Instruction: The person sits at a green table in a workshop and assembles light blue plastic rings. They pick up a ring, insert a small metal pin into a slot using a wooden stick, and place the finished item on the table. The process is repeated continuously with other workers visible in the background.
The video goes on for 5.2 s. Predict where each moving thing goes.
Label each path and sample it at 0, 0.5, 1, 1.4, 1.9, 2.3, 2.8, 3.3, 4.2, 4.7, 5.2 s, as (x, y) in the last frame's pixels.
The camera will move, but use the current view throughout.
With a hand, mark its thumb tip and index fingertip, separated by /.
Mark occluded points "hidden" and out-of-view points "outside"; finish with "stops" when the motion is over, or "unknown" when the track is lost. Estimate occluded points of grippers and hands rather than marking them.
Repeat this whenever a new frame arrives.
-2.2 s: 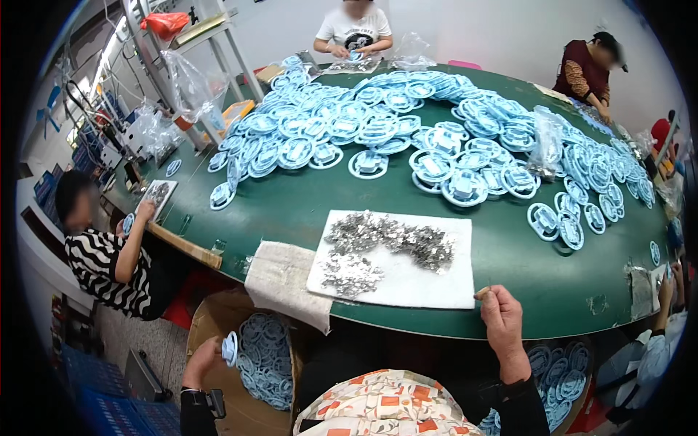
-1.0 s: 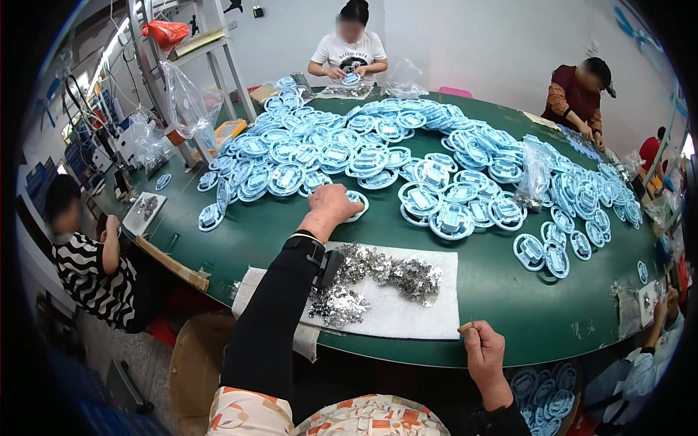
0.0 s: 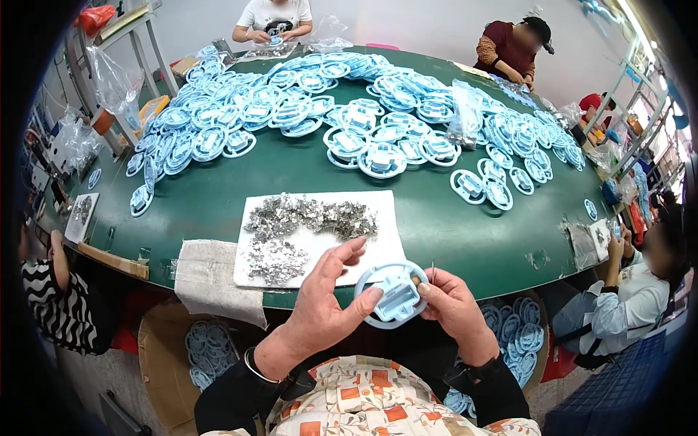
light blue plastic ring: (393, 294) (341, 324) (328, 324) (329, 323) (341, 315) (347, 290) (350, 263) (361, 279) stops
thin metal pick tool: (433, 274) (355, 258) (321, 250) (331, 249) (356, 253) (402, 253) (392, 275) (395, 279) (379, 262) (379, 270) (383, 255)
small metal contact piece: hidden hidden hidden (324, 265) (344, 276) (382, 274) (371, 297) (389, 291) (373, 265) hidden hidden
left hand: (381, 297)/(365, 244) (340, 312)/(349, 304) (328, 303)/(339, 303) (317, 280)/(337, 286) (342, 279)/(348, 282) (337, 269)/(351, 262) (322, 250)/(333, 239) (359, 278)/(354, 256) (361, 274)/(358, 258) stops
right hand: (421, 284)/(412, 286) (353, 269)/(350, 260) (325, 256)/(325, 249) (330, 261)/(329, 257) (349, 272)/(351, 274) (387, 269)/(386, 269) (380, 291)/(381, 297) (394, 293)/(397, 295) (380, 268)/(384, 262) (383, 275)/(383, 266) (380, 266)/(383, 261)

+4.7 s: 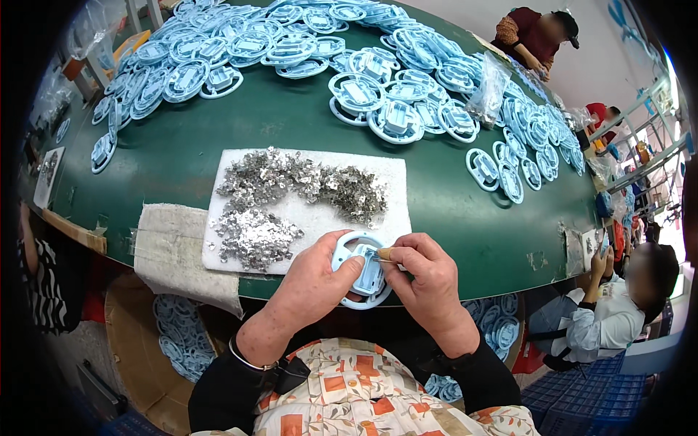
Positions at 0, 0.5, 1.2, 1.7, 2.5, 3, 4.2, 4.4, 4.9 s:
light blue plastic ring: (362, 269) (363, 270) (364, 269) (365, 269) (366, 270) (366, 273) (347, 280) (352, 287) (346, 283)
thin metal pick tool: (384, 259) (392, 242) (387, 240) (383, 251) (379, 255) (374, 251) (404, 260) (396, 258) (426, 275)
left hand: (360, 260)/(359, 239) (362, 260)/(360, 239) (360, 259)/(356, 240) (358, 261)/(356, 238) (363, 259)/(360, 239) (361, 266)/(356, 245) (360, 279)/(381, 259) (358, 285)/(383, 271) (350, 268)/(379, 253)
right hand: (388, 266)/(391, 256) (386, 255)/(391, 250) (382, 257)/(387, 249) (389, 265)/(382, 239) (405, 273)/(386, 252) (406, 263)/(393, 257) (396, 273)/(393, 265) (378, 279)/(385, 275) (403, 290)/(401, 290)

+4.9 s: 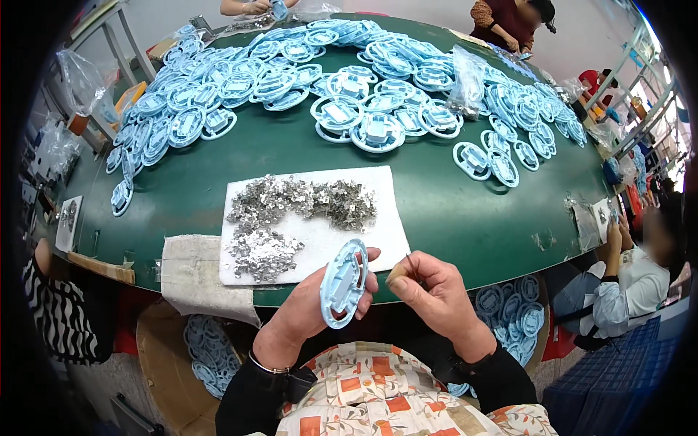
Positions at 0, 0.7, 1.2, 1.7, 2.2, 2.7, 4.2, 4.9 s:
light blue plastic ring: (344, 283) (362, 275) (343, 289) (359, 287) (365, 297) (356, 298) (350, 283) (350, 282)
thin metal pick tool: (413, 267) (408, 268) (365, 226) (393, 232) (384, 236) (393, 236) (370, 250) (365, 272)
small metal contact piece: hidden hidden hidden (367, 250) (370, 256) (379, 260) (359, 263) hidden
left hand: (344, 269)/(372, 254) (340, 265)/(341, 244) (338, 265)/(344, 255) (368, 264)/(367, 255) (372, 267)/(366, 259) (366, 262)/(369, 262) (340, 242)/(350, 246) (343, 241)/(352, 244)
right hand: (391, 283)/(393, 284) (408, 272)/(401, 273) (373, 236)/(374, 227) (372, 251)/(374, 253) (376, 254)/(376, 259) (386, 262)/(385, 263) (371, 266)/(376, 257) (372, 272)/(375, 266)

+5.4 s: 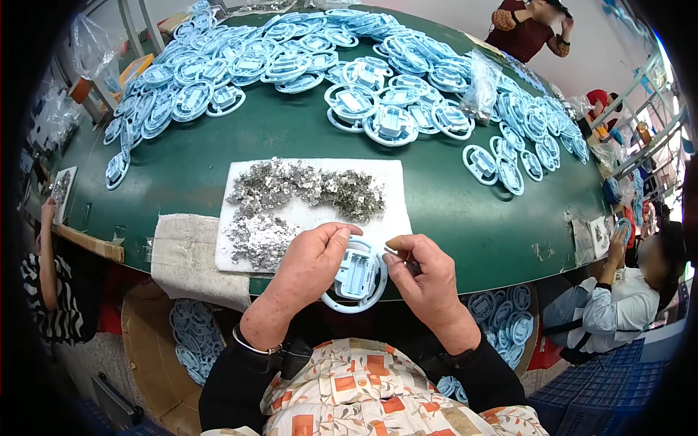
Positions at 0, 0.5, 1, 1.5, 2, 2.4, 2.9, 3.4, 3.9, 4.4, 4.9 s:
light blue plastic ring: (353, 276) (371, 290) (344, 276) (381, 278) (377, 285) (367, 286) (357, 282) (351, 279) (348, 280) (300, 295) (272, 245)
thin metal pick tool: (395, 253) (409, 250) (394, 260) (429, 244) (419, 248) (368, 226) (309, 199) (305, 197) (311, 188) (315, 181) (306, 158)
small metal contact piece: hidden hidden hidden hidden hidden hidden hidden hidden hidden (307, 202) (293, 185)
left hand: (346, 231)/(358, 234) (359, 279)/(373, 247) (342, 253)/(372, 253) (355, 260)/(367, 241) (349, 261)/(356, 242) (349, 264)/(351, 253) (350, 262)/(351, 255) (345, 258)/(346, 254) (341, 256)/(345, 255) (290, 236)/(301, 229) (284, 187)/(282, 191)
right hand: (388, 260)/(391, 247) (392, 263)/(383, 269) (370, 269)/(369, 261) (404, 262)/(396, 261) (401, 263)/(388, 262) (388, 262)/(383, 262) (314, 211)/(308, 199) (309, 207)/(309, 198) (312, 198)/(316, 195) (311, 201)/(315, 203) (297, 183)/(302, 192)

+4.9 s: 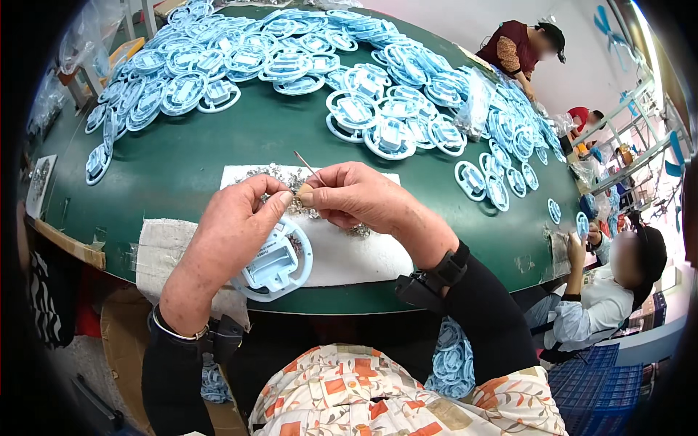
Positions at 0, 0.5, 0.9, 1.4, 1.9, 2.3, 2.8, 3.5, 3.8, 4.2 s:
light blue plastic ring: (272, 259) (266, 258) (258, 249) (303, 302) (361, 323) (364, 304) (360, 299) (358, 300) (353, 299) (352, 298)
thin metal pick tool: (311, 169) (313, 172) (316, 177) (351, 194) (401, 266) (412, 283) (385, 286) (378, 287) (365, 285) (394, 249)
small metal contact piece: (296, 196) (302, 198) (312, 208) (327, 225) (390, 275) (401, 285) hidden hidden hidden hidden
left hand: (286, 199)/(281, 201) (292, 199)/(292, 205) (276, 194)/(272, 195) (320, 240)/(318, 234) (383, 279)/(378, 273) (357, 271)/(363, 267) (348, 265)/(352, 262) (349, 271)/(355, 261) (353, 275)/(351, 259) (354, 277)/(350, 259)
right hand: (301, 195)/(304, 204) (307, 196)/(310, 208) (310, 200)/(313, 210) (342, 219)/(338, 223) (407, 277)/(408, 270) (409, 289)/(411, 285) (387, 288)/(391, 281) (384, 291)/(389, 285) (382, 290)/(387, 283) (394, 268)/(385, 268)

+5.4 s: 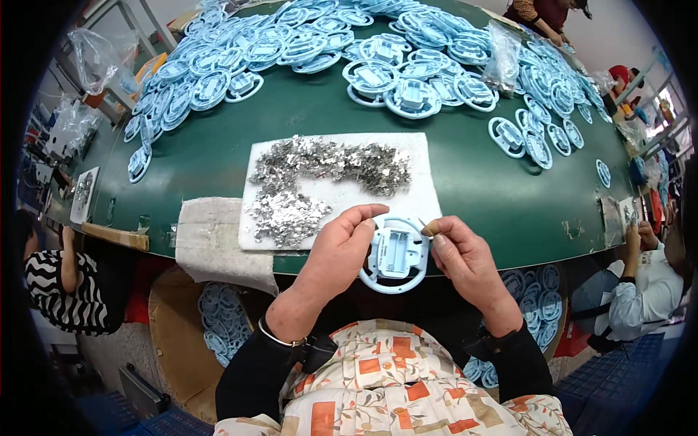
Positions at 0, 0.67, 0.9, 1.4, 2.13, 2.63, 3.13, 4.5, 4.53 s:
light blue plastic ring: (393, 254) (394, 259) (394, 258) (394, 258) (393, 258) (389, 257) (405, 266) (367, 249) (364, 250)
thin metal pick tool: (425, 226) (409, 240) (405, 238) (402, 237) (403, 237) (426, 235) (420, 234) (445, 224) (438, 227)
left hand: (373, 223)/(387, 213) (373, 229)/(383, 219) (373, 228)/(383, 218) (372, 227)/(382, 219) (373, 227)/(383, 220) (365, 226)/(380, 217) (368, 233)/(385, 223) (362, 222)/(383, 212) (359, 220)/(386, 214)
right hand: (436, 239)/(426, 234) (430, 253)/(417, 235) (436, 254)/(420, 237) (438, 252)/(422, 236) (436, 253)/(418, 235) (437, 246)/(436, 224) (423, 241)/(409, 231) (427, 228)/(406, 225) (425, 235)/(406, 228)

